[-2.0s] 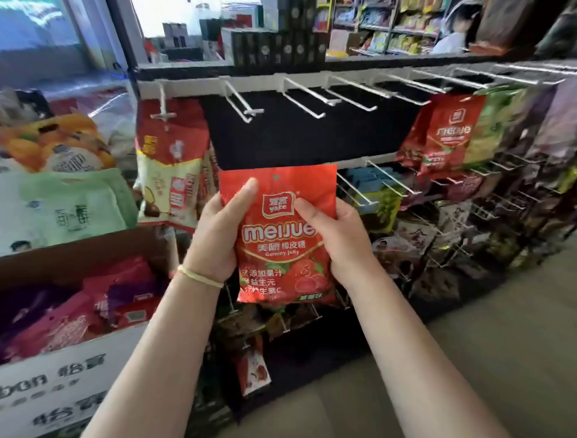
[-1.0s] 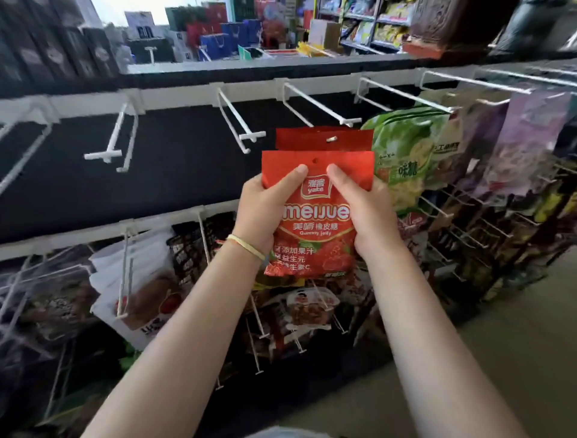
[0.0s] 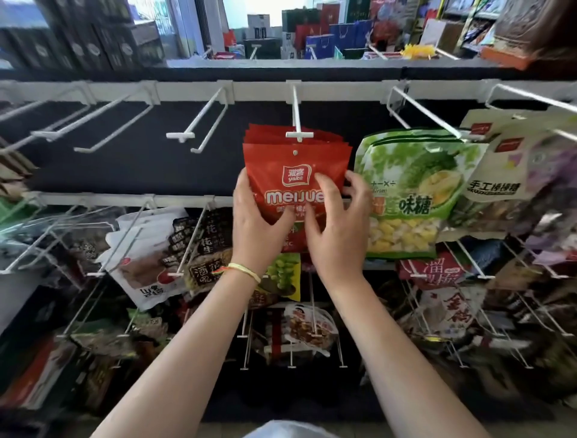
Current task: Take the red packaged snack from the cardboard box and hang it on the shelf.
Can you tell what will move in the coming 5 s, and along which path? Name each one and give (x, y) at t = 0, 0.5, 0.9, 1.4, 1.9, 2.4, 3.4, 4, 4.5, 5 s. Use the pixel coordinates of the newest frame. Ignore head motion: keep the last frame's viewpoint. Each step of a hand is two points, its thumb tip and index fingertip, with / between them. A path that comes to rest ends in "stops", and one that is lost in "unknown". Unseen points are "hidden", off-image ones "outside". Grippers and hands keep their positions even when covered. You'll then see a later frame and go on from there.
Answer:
red gummy candy bag: (296, 197) (279, 195) stops
red gummy candy bag: outside outside outside outside outside outside outside outside (57, 301) (221, 236)
left hand: (292, 207)/(252, 169) (227, 238)/(231, 233) outside outside outside outside outside outside (9, 213)/(70, 240) (220, 192)/(229, 196)
right hand: (311, 202)/(325, 173) (260, 233)/(259, 233) outside outside outside outside outside outside (44, 260)/(12, 241) (249, 201)/(242, 185)

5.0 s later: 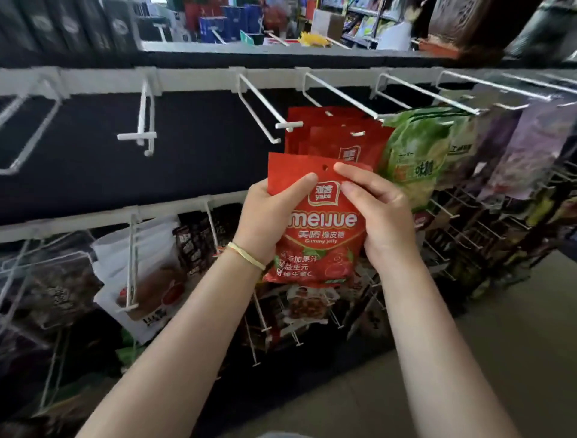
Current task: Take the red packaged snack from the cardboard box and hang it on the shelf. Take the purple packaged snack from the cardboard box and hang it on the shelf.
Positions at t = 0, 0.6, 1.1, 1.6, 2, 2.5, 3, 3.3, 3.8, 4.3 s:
red gummy candy bag: (318, 221) (340, 186) (330, 183) (324, 172) (324, 171) (345, 166) stops
left hand: (313, 179)/(313, 183) (349, 144)/(344, 147) (341, 182)/(299, 153) (341, 191)/(325, 142) (317, 231)/(321, 177) outside outside outside outside outside
right hand: (342, 183)/(338, 169) (377, 144)/(372, 132) (362, 179)/(372, 142) (353, 203)/(348, 170) (347, 221)/(342, 196) (90, 432)/outside outside outside outside outside

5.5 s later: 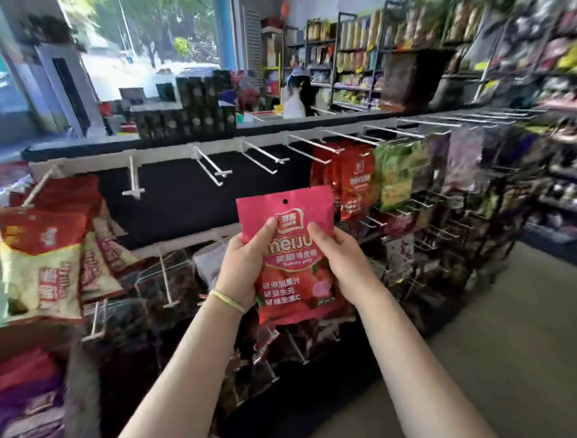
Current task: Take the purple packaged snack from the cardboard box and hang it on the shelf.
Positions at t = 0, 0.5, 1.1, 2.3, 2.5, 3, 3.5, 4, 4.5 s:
pink gummy candy bag: (290, 256) (324, 212) (335, 196) (332, 196) (328, 197) (310, 186) (316, 187) stops
purple gummy candy bag: (20, 416) (20, 416) (20, 416) (20, 416) (20, 416) (20, 416) (20, 416) (20, 416) (19, 429)
left hand: (276, 221)/(285, 227) (314, 183)/(317, 187) (326, 172)/(328, 174) (324, 172)/(324, 174) (320, 172)/(319, 175) (305, 175)/(295, 178) (230, 266)/(234, 273) outside outside
right hand: (306, 225)/(299, 226) (335, 183)/(330, 171) (346, 171)/(339, 160) (342, 176)/(338, 156) (337, 177)/(334, 157) (329, 200)/(324, 182) (237, 261)/(228, 267) (3, 384)/outside outside/(58, 419)

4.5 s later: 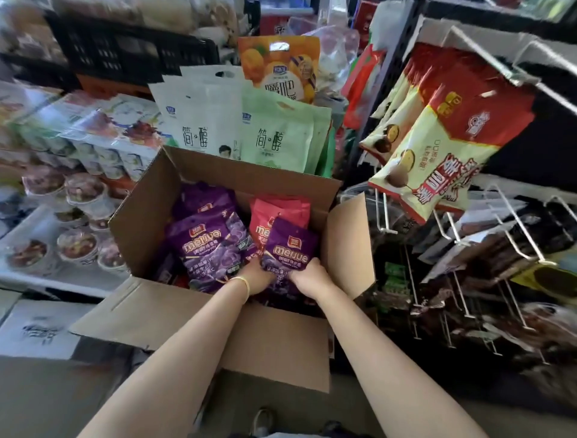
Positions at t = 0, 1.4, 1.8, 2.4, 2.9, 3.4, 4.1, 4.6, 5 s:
purple gummy candy bag: (288, 256) (497, 184) outside outside outside outside outside stops
left hand: (274, 278)/(263, 262) (471, 156)/(454, 178) outside outside outside outside outside (410, 231)/(425, 226) (250, 248)/(248, 241)
right hand: (286, 271)/(307, 265) (461, 208)/(463, 183) outside outside outside outside outside (422, 225)/(416, 237) (273, 242)/(272, 237)

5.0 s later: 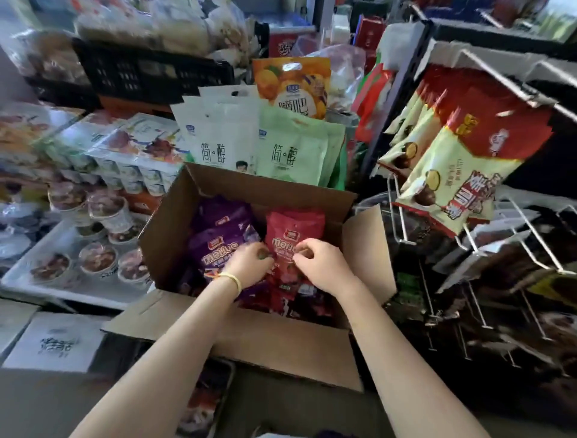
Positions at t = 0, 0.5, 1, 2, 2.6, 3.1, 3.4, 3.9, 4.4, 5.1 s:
purple gummy candy bag: (219, 253) (235, 257) (271, 251) outside outside outside outside outside outside outside
left hand: (271, 260)/(268, 253) (233, 263)/(205, 259) (264, 245)/(267, 240) outside outside outside outside outside outside (326, 297)/(326, 299)
right hand: (295, 254)/(293, 249) (274, 270)/(278, 268) (280, 228)/(283, 228) outside outside outside outside outside outside (357, 301)/(346, 293)

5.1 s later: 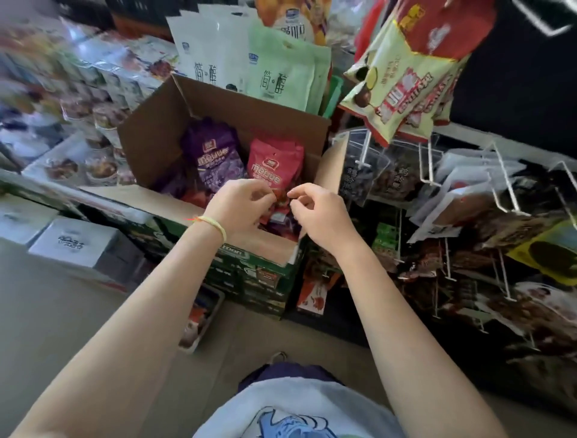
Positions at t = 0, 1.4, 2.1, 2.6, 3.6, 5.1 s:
pink gummy candy bag: (273, 169) (247, 141) (510, 217) outside outside outside
left hand: (270, 197)/(272, 202) (244, 134)/(246, 134) (507, 223)/(486, 178) outside outside (547, 210)/(556, 220)
right hand: (294, 200)/(288, 195) (266, 141)/(265, 135) (564, 170)/(570, 173) outside outside (576, 216)/(556, 220)

